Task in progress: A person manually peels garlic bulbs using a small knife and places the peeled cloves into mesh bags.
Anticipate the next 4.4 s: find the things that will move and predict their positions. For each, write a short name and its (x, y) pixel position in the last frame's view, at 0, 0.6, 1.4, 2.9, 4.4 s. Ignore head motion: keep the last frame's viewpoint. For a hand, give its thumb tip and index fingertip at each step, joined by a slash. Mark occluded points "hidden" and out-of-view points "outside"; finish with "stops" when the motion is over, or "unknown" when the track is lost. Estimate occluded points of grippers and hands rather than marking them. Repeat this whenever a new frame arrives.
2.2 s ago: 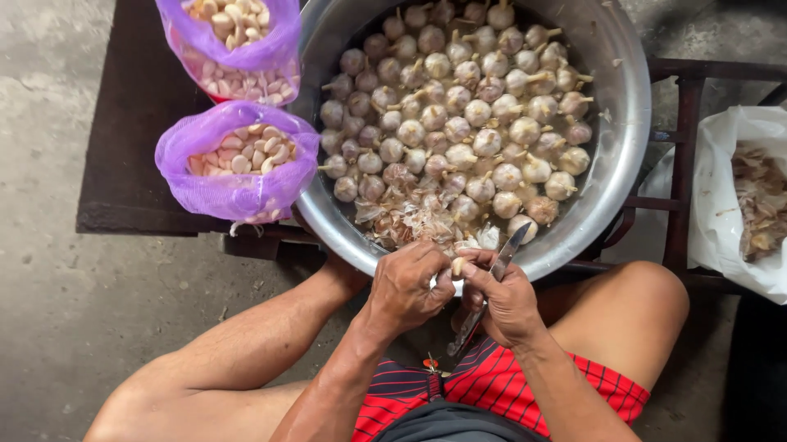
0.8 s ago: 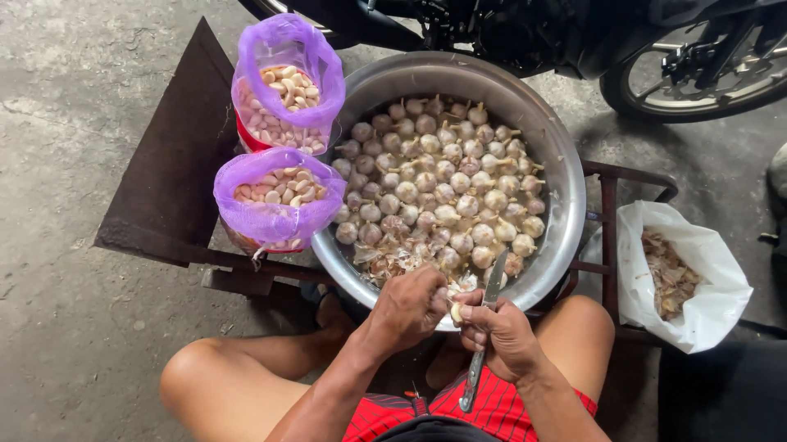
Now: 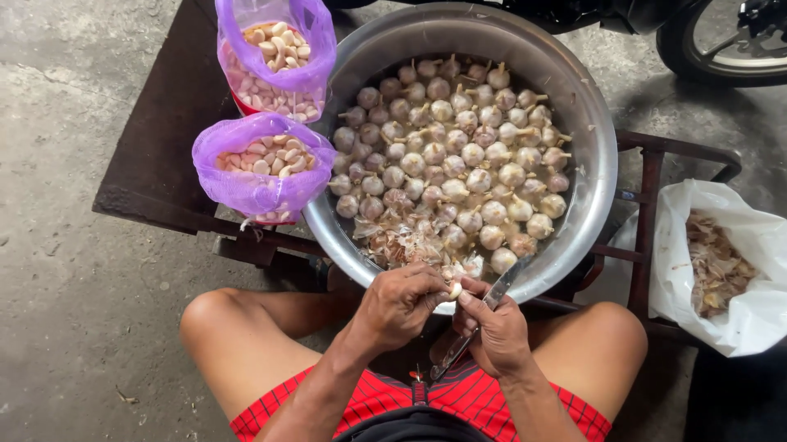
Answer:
small steel knife: (480, 316) (487, 307) (481, 295) (390, 161) hidden
garlic clove: (454, 291) (455, 279) (451, 266) (357, 153) hidden
left hand: (446, 291)/(448, 291) (453, 273)/(451, 246) (443, 263)/(450, 265) (415, 240)/(421, 242) (385, 240)/(401, 235)
right hand: (461, 296)/(459, 282) (458, 288)/(463, 282) (460, 268)/(458, 257) (347, 152)/(361, 134) (400, 263)/(402, 243)

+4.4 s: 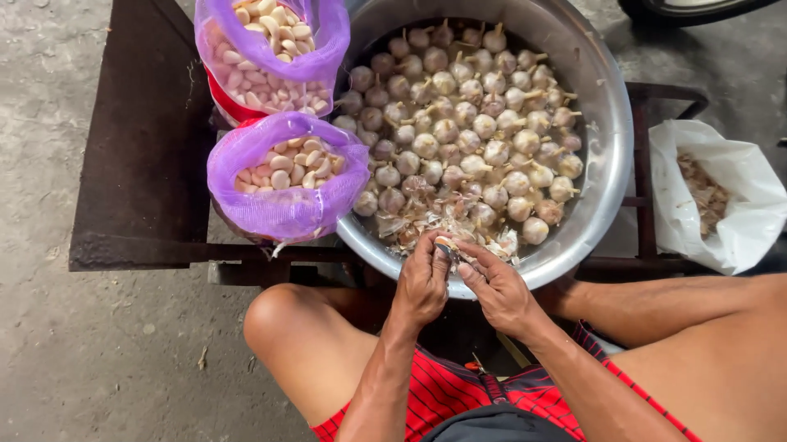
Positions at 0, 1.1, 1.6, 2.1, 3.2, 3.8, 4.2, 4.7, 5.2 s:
small steel knife: hidden (587, 281) (578, 249) (545, 252) (532, 251) (545, 243) (548, 246) (562, 244) (561, 247)
garlic clove: (446, 246) (544, 228) (540, 235) (520, 240) (500, 239) (505, 234) (514, 241) (522, 234) (523, 236)
left hand: (441, 243)/(452, 233) (539, 235)/(545, 210) (542, 240)/(533, 227) (527, 247)/(521, 234) (507, 228)/(502, 220) (490, 219)/(497, 236) (521, 243)/(512, 223) (523, 234)/(510, 222) (516, 227)/(516, 240)
right hand: (457, 263)/(449, 240) (560, 220)/(564, 231) (565, 204)/(569, 217) (514, 235)/(524, 245) (512, 236)/(505, 239) (512, 241)/(515, 226) (513, 249)/(514, 239) (524, 244)/(528, 232) (528, 242)/(530, 230)

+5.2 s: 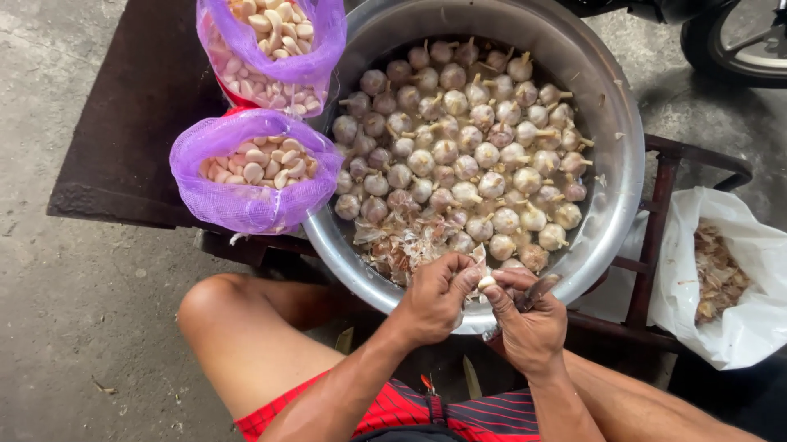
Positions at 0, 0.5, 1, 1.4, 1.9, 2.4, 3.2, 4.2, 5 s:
small steel knife: (521, 303) (521, 309) (512, 264) (401, 66) (475, 299) (491, 311) (497, 313) (497, 307) (502, 304)
garlic clove: (486, 282) (492, 281) (482, 242) (361, 58) hidden hidden hidden hidden hidden
garlic clove: hidden hidden hidden hidden (439, 274) (464, 282) (471, 280) stops
left hand: (478, 272)/(476, 284) (481, 277)/(482, 291) (426, 261)/(426, 254) (424, 273)/(418, 252) (443, 285)/(443, 262) (464, 286)/(453, 290) (461, 276)/(471, 276) (475, 281)/(471, 277) (474, 284)/(468, 273)
right hand: (490, 289)/(496, 278) (497, 291)/(498, 274) (485, 246)/(490, 242) (356, 59)/(365, 35) (449, 275)/(446, 270) (467, 282)/(473, 287) (486, 273)/(488, 279) (476, 280)/(472, 266) (477, 280)/(478, 268)

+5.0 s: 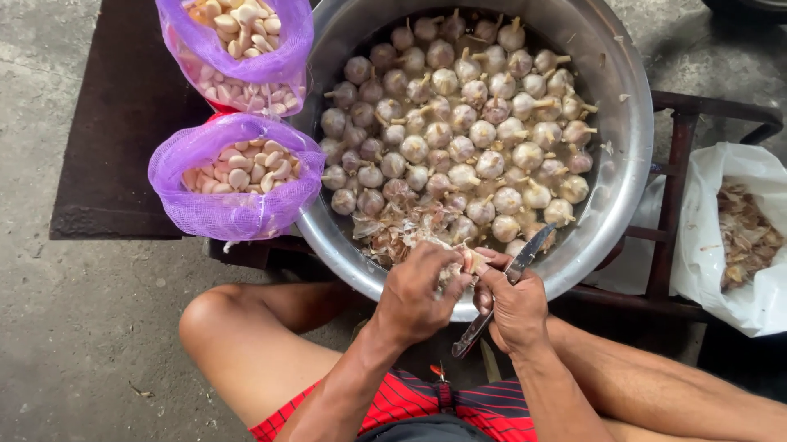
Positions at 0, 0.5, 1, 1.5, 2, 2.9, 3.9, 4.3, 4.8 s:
garlic clove: (471, 262) (471, 253) (473, 260) (469, 256) (450, 198) hidden hidden hidden hidden
left hand: (468, 272)/(461, 261) (461, 259)/(458, 265) (461, 251)/(459, 260) (456, 246)/(459, 264) (430, 259)/(424, 253) (466, 276)/(462, 253) (465, 265)/(469, 263) (465, 258)/(457, 258) (469, 276)/(463, 262)
right hand: (476, 266)/(477, 253) (470, 257)/(473, 247) (474, 264)/(475, 256) (475, 264)/(469, 252) (450, 199)/(459, 215) (462, 262)/(464, 249) (477, 265)/(481, 253) (481, 261)/(482, 255) (478, 270)/(477, 259)

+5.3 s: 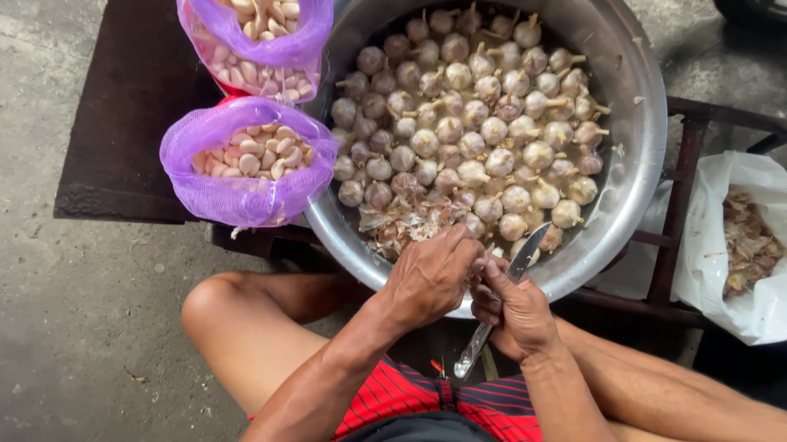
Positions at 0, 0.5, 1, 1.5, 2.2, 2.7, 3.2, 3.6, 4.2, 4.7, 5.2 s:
small steel knife: (502, 298) (514, 286) (514, 287) (517, 291) (518, 288) (521, 289) (514, 290) (515, 292) (509, 305) (502, 285) (487, 254)
garlic clove: (483, 262) (477, 263) (481, 262) (482, 263) (483, 261) (482, 270) (484, 265) (485, 264) (483, 266) (468, 251) (457, 236)
left hand: (483, 258)/(470, 260) (462, 245)/(467, 246) (475, 263)/(471, 261) (478, 266)/(472, 268) (471, 265)/(464, 266) (454, 253)/(442, 260) (474, 261)/(473, 262) (472, 259)/(473, 246) (471, 258)/(473, 269) (450, 249)/(448, 257) (410, 230)/(417, 236)
right hand: (486, 265)/(480, 260) (479, 268)/(483, 251) (481, 269)/(484, 257) (481, 269)/(484, 255) (480, 265)/(486, 258) (482, 271)/(487, 264) (486, 271)/(487, 261) (490, 271)/(485, 258) (481, 274)/(490, 264) (470, 265)/(480, 253) (459, 236)/(456, 235)

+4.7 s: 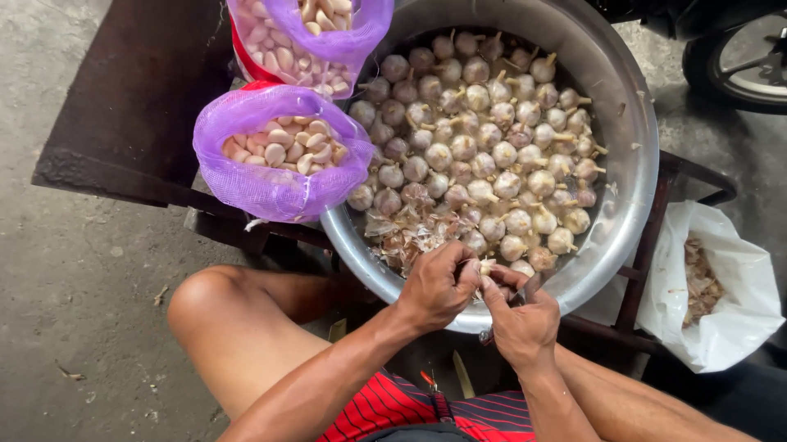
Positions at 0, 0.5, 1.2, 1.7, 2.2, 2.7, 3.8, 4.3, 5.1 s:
small steel knife: (514, 302) (502, 271) (447, 68) (501, 285) (536, 310) (503, 314) hidden hidden (497, 295)
garlic clove: (486, 266) (472, 250) hidden hidden hidden hidden hidden hidden hidden
partly peeled garlic bulb: hidden hidden (392, 257) (462, 257) (498, 276) (490, 277) (506, 291) (515, 288) (481, 261)
left hand: (472, 263)/(467, 271) (431, 240)/(436, 246) (398, 196)/(408, 215) (428, 225)/(433, 221) (469, 240)/(475, 238) (513, 295)/(516, 260) (500, 299)/(506, 279) (503, 291)/(510, 279) (493, 235)/(489, 225)
right hand: (485, 280)/(492, 269) (474, 251)/(470, 249) (394, 59)/(413, 66) (472, 259)/(469, 252) (519, 275)/(506, 276) (499, 280)/(492, 276) (494, 296)/(499, 271) (513, 290)/(508, 280) (462, 289)/(478, 274)

